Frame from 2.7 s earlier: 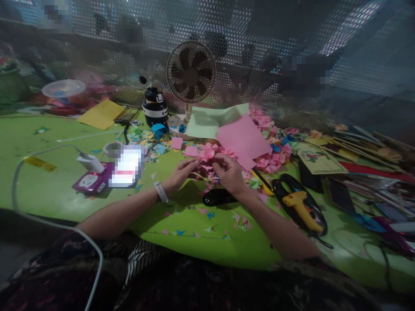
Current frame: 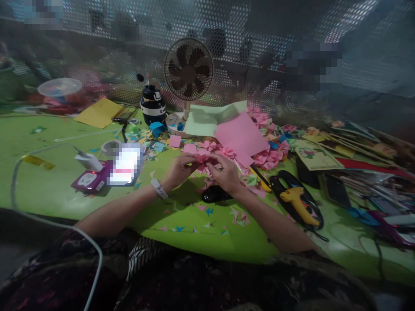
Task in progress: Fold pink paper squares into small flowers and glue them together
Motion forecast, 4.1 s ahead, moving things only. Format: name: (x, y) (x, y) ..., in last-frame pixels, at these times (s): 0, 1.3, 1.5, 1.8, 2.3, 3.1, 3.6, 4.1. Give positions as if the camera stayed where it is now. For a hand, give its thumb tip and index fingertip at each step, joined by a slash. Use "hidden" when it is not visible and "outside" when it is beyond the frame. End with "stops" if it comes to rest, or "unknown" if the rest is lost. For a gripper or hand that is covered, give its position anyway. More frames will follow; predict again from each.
left hand: (203, 165)/(201, 164) (200, 160)/(198, 157) (201, 162)/(196, 152) (202, 162)/(199, 162) (203, 161)/(197, 165) (204, 163)/(200, 163) (204, 164)/(201, 164) (201, 165)/(202, 158)
right hand: (207, 163)/(203, 157) (212, 160)/(209, 143) (214, 159)/(208, 144) (209, 162)/(205, 152) (206, 167)/(202, 164) (208, 164)/(206, 155) (209, 165)/(203, 160) (208, 164)/(204, 160)

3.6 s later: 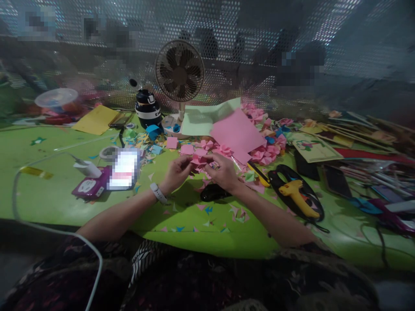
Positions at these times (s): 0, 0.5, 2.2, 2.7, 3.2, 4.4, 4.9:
pink paper flower: (199, 160) (200, 159) (192, 166) stops
small pink paper square: (172, 143) (172, 143) (172, 143) (172, 143) (171, 143) (172, 141) (171, 131)
black-handled scissors: hidden hidden hidden (217, 169) (217, 169) (217, 169) (226, 166)
left hand: (200, 163)/(198, 163) (197, 164)/(198, 158) (188, 161)/(184, 166) unknown
right hand: (206, 164)/(199, 159) (205, 163)/(200, 159) (208, 159)/(206, 152) (210, 157)/(208, 155) (221, 155)/(220, 155) (228, 159)/(229, 159) (224, 166)/(231, 169)

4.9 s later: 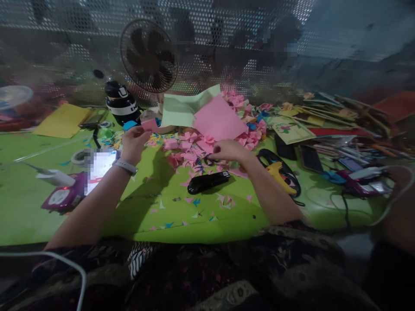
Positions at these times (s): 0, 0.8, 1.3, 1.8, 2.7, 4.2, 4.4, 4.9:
small pink paper square: (150, 126) (160, 135) (162, 143) (159, 143) (155, 142) stops
black-handled scissors: (206, 157) (209, 150) (209, 151) (207, 154) (212, 153) (184, 143) (187, 139) (192, 140)
small folded pink paper piece: hidden hidden hidden hidden (186, 144) (177, 156) stops
left hand: (151, 131)/(147, 131) (163, 143)/(158, 138) (167, 145)/(163, 145) unknown
right hand: (209, 157)/(216, 159) (212, 155)/(217, 153) (216, 155)/(220, 153) (215, 159)/(218, 159) (213, 159)/(216, 156) (190, 153)/(200, 140) (191, 150)/(201, 137) (195, 148)/(201, 138)

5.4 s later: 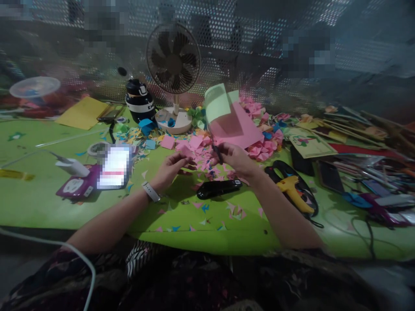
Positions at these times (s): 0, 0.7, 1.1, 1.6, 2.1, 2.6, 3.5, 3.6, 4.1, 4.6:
black-handled scissors: (215, 149) (205, 162) stops
small folded pink paper piece: (185, 153) (180, 151) stops
left hand: (193, 158)/(190, 160) (188, 153)/(185, 155) (188, 152)/(186, 155) (189, 153)/(186, 156) (184, 148)/(182, 152) (183, 147)/(181, 152) (182, 148)/(181, 153) (183, 148)/(181, 153) (184, 150)/(182, 155) (186, 151)/(184, 156)
right hand: (209, 154)/(213, 152) (201, 170)/(207, 168) (201, 170)/(208, 169) (200, 170)/(208, 169) (201, 167)/(208, 169) (200, 167)/(208, 169) (201, 169)/(208, 168) stops

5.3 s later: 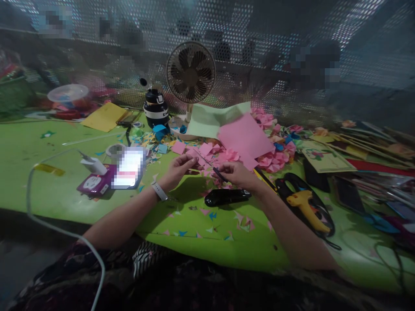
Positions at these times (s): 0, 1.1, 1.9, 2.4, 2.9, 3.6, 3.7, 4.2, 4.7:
black-handled scissors: (215, 169) (227, 166) (215, 168) (214, 172) (217, 170) (215, 165) (213, 162) (198, 149) (202, 153)
left hand: (199, 159)/(195, 163) (193, 171)/(195, 173) (210, 170)/(212, 169) (211, 169)/(209, 166) (209, 176)/(211, 177) (208, 170)/(211, 171) (209, 168)/(212, 169) (189, 149)/(191, 150) (206, 164)/(209, 153)
right hand: (211, 177)/(218, 176) (220, 167)/(228, 170) (213, 175)/(215, 175) (226, 153)/(230, 159) (221, 165)/(228, 170) (219, 163)/(222, 165) (219, 162)/(221, 163) (217, 164)/(220, 166) (215, 169)/(219, 172)

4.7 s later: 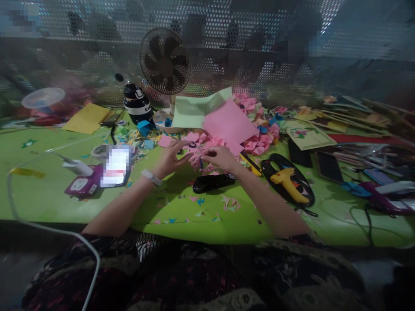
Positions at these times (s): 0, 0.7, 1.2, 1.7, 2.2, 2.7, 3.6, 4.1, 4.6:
small folded pink paper piece: hidden hidden (193, 153) (185, 147) (182, 142) (184, 140) (190, 146) stops
thin blue pen-like tool: (202, 162) (202, 162) (202, 162) (202, 158) (205, 151) (199, 150) (197, 150) stops
left hand: (191, 154)/(193, 143) (194, 163)/(195, 161) (191, 153)/(190, 156) (187, 145)/(185, 148) (184, 140)/(184, 142) (187, 142)/(189, 141) (189, 146)/(190, 144) stops
right hand: (200, 158)/(205, 160) (203, 162)/(204, 165) (200, 155)/(203, 153) (206, 164)/(208, 166) (209, 157)/(207, 157) (201, 156)/(197, 151) (202, 156)/(197, 151) (203, 155)/(198, 154) (204, 157)/(196, 155)

